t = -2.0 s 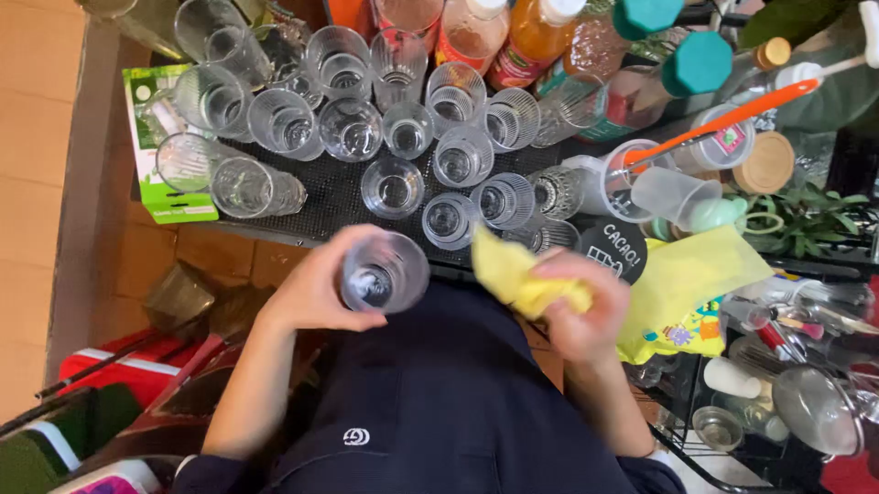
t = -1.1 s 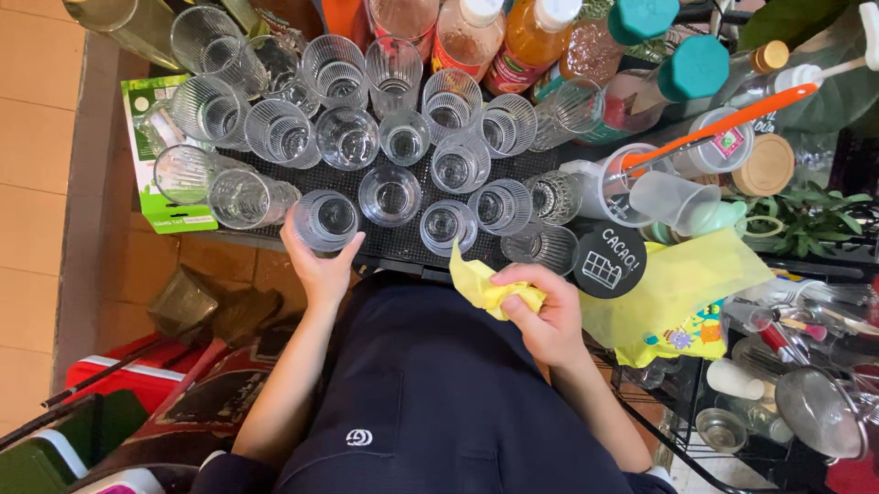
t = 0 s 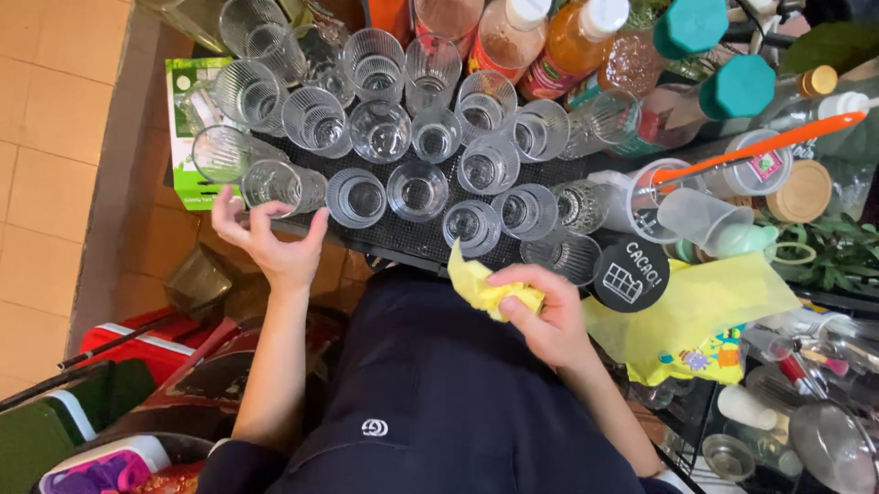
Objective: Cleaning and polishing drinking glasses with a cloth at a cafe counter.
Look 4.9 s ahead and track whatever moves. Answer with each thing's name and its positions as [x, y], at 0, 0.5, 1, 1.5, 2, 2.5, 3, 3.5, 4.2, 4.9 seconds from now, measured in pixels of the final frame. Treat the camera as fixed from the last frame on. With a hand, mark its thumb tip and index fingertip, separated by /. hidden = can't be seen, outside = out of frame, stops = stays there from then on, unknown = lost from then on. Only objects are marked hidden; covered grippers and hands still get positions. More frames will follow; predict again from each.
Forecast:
tall embossed patterned glass: [283, 188] [282, 205] [262, 241] [329, 247] [386, 313] [398, 331] [448, 291] [502, 289] [443, 306] [438, 306]
yellow cleaning cloth: [489, 285] [497, 277] [513, 278] [397, 253] [449, 331] [444, 355] [458, 320] [475, 250] [520, 355] [588, 382]
left hand: [328, 200]/[287, 211] [318, 202]/[240, 196] [286, 246]/[197, 226] [320, 289]/[304, 186] [352, 385]/[422, 241] [376, 313]/[428, 242] [474, 335]/[466, 223] [414, 259]/[456, 241] [381, 257]/[418, 231] [371, 242]/[419, 225]
right hand: [501, 301]/[491, 282] [510, 288]/[498, 273] [554, 255]/[512, 251] [360, 326]/[381, 217] [440, 395]/[419, 325] [430, 421]/[398, 348] [432, 378]/[426, 304] [457, 357]/[488, 240] [534, 391]/[575, 388] [632, 422]/[649, 413]

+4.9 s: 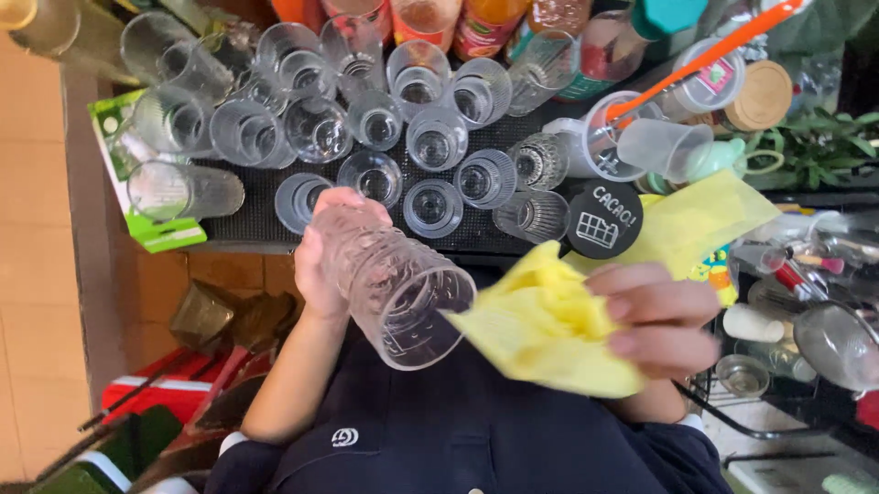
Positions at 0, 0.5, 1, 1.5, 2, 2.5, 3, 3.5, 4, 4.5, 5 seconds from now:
tall embossed patterned glass: [390, 283] [589, 268] [772, 489] [814, 483] [653, 275] [511, 226] [492, 242] [474, 232] [490, 241] [504, 235] [481, 248]
yellow cleaning cloth: [547, 327] [578, 267] [739, 442] [766, 426] [683, 274] [609, 239] [529, 255] [458, 228] [523, 250] [490, 232] [450, 247]
left hand: [303, 232]/[358, 203] [561, 254]/[547, 189] [651, 289]/[701, 230] [655, 319]/[681, 298] [622, 185]/[641, 196] [459, 175]/[486, 174] [449, 210]/[461, 181] [453, 181]/[459, 163] [447, 171]/[464, 165] [481, 217]/[475, 176] [447, 234]/[460, 190]
right hand: [596, 358]/[614, 345] [613, 333]/[628, 266] [781, 492]/[802, 459] outside/[849, 464] [608, 299]/[699, 239] [584, 275]/[599, 255] [569, 303]/[525, 257] [486, 262]/[456, 213] [547, 301]/[516, 285] [537, 294]/[519, 261] [507, 309]/[473, 291]

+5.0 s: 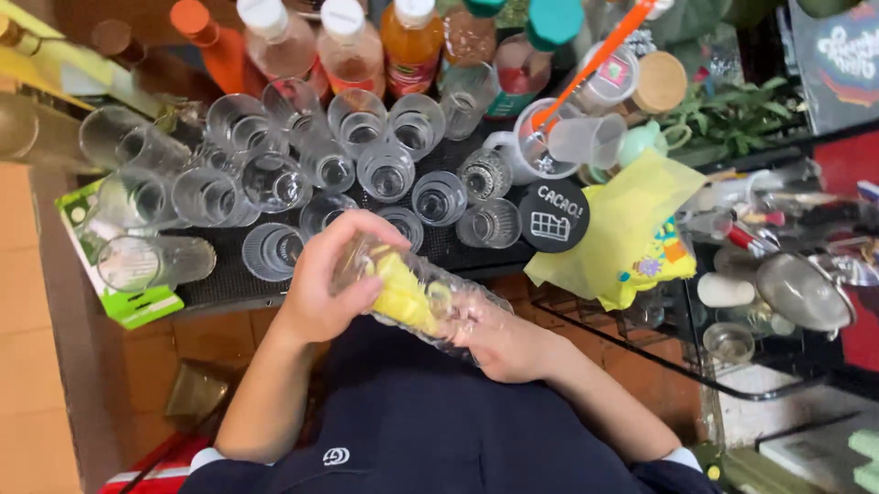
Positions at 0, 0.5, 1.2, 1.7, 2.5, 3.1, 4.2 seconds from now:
tall embossed patterned glass: [419, 298] [421, 305] [416, 293] [422, 341] [427, 294] [421, 310] [378, 283]
yellow cleaning cloth: [405, 294] [405, 294] [390, 280] [418, 349] [432, 302] [421, 319] [471, 318]
left hand: [381, 292]/[396, 245] [384, 302]/[398, 255] [379, 281]/[392, 242] [366, 378]/[397, 306] [393, 299]/[394, 249] [371, 345]/[390, 272] [261, 275]/[310, 234]
right hand: [465, 346]/[432, 332] [467, 352]/[438, 319] [434, 339]/[412, 311] [469, 404]/[426, 352] [451, 359]/[441, 304] [480, 335]/[445, 317] [481, 360]/[471, 327]

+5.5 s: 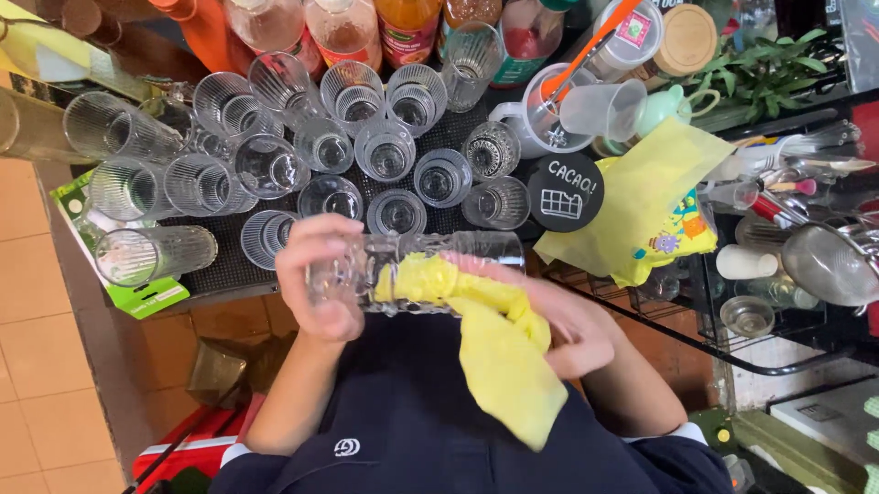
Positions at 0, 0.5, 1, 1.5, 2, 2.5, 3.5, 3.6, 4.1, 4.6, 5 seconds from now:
tall embossed patterned glass: [415, 273] [449, 275] [454, 267] [461, 246] [450, 244] [421, 240] [416, 283] [409, 277] [399, 270] [361, 271] [389, 279]
yellow cleaning cloth: [488, 329] [494, 282] [496, 270] [506, 263] [481, 292] [449, 282] [396, 270] [376, 264] [389, 269] [353, 267] [358, 281]
left hand: [333, 316]/[342, 245] [424, 357]/[402, 309] [430, 325]/[413, 291] [448, 285]/[410, 214] [380, 222]/[397, 196] [355, 226]/[368, 196] [392, 267]/[387, 228] [394, 265]/[384, 223] [360, 267]/[347, 225] [308, 245]/[317, 215] [346, 281]/[337, 241]
right hand: [548, 372]/[454, 270] [526, 285]/[522, 254] [514, 276]/[505, 266] [516, 287]/[528, 284] [461, 306]/[473, 270] [446, 295]/[443, 269] [434, 319]/[397, 284] [421, 304]/[383, 277] [437, 349]/[424, 295] [391, 341]/[388, 289] [433, 344]/[379, 288]

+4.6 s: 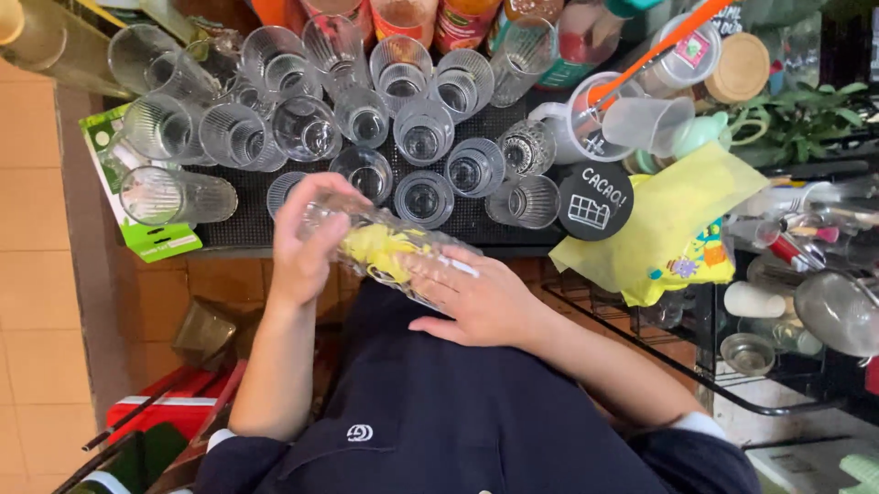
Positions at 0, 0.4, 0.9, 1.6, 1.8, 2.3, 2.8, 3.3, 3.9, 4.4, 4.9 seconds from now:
tall embossed patterned glass: [391, 254] [415, 262] [376, 251] [255, 251] [171, 221] [165, 182] [183, 164] [185, 157] [200, 179] stops
tall ribbed glass: [179, 196] [179, 196] [179, 196] [179, 196] [179, 196] [179, 196] [179, 196] [179, 196] [179, 196] [115, 145] outside
yellow cleaning cloth: [382, 250] [388, 263] [376, 265] [322, 247] [361, 198] [391, 237] [377, 258] [377, 262] [385, 263] [386, 267] [432, 214]
left hand: [349, 218]/[357, 192] [380, 260]/[373, 221] [350, 247]/[354, 218] [306, 325]/[328, 253] [264, 302]/[271, 231] [282, 195]/[225, 188] [285, 180]/[223, 173] [285, 175]/[231, 167] [228, 182]/[141, 181] [216, 167]/[152, 161] [92, 295]/outside
right hand: [407, 329]/[413, 276] [454, 337]/[407, 274] [418, 325]/[403, 291] [302, 281]/[328, 242] [370, 213]/[397, 201] [389, 220]/[414, 224] [374, 249]/[406, 247] [373, 264]/[407, 260] [383, 257]/[414, 254] [382, 257]/[410, 256] [474, 153]/[456, 166]

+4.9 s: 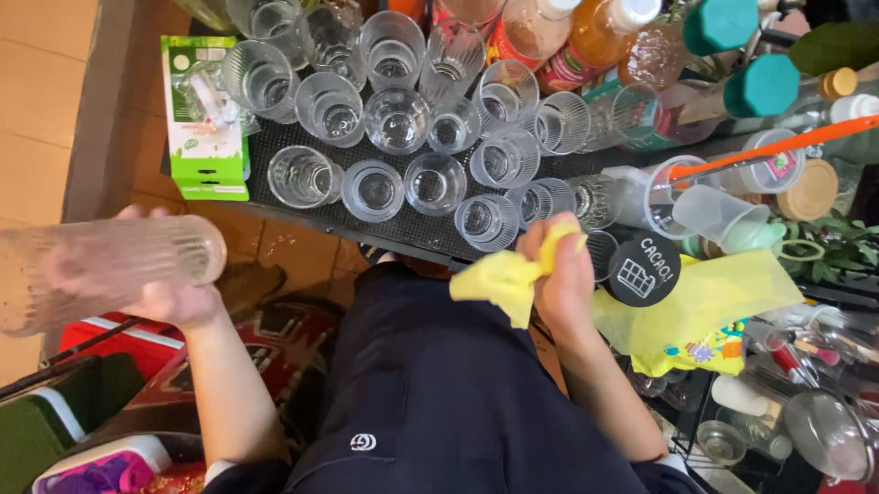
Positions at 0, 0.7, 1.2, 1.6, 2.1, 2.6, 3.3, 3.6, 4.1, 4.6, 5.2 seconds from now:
tall ribbed glass: [107, 269] [497, 338] [562, 385] [591, 405] [624, 432] [613, 421] [660, 452] [681, 463] [773, 493] [743, 474] [623, 416]
yellow cleaning cloth: [514, 274] [535, 298] [510, 339] [514, 351] [515, 345] [485, 332] [478, 332] [483, 330] [481, 311] [470, 324] [495, 336]
left hand: [156, 276]/[56, 257] [475, 287]/[486, 241] [479, 364]/[515, 319] [459, 320]/[476, 280] [472, 350]/[474, 293] [492, 365]/[496, 303] [465, 351]/[466, 288] [454, 305]/[467, 268] [392, 239]/[421, 220] [431, 317]/[429, 262] [472, 332]/[467, 279]
right hand: [573, 230]/[547, 234] [516, 328]/[518, 314] [502, 349]/[505, 336] [532, 399]/[529, 392] [534, 401]/[519, 379] [528, 381]/[501, 353] [533, 432]/[505, 328] [488, 376]/[486, 362] [475, 384]/[486, 355] [470, 398]/[467, 353] [505, 416]/[484, 337]

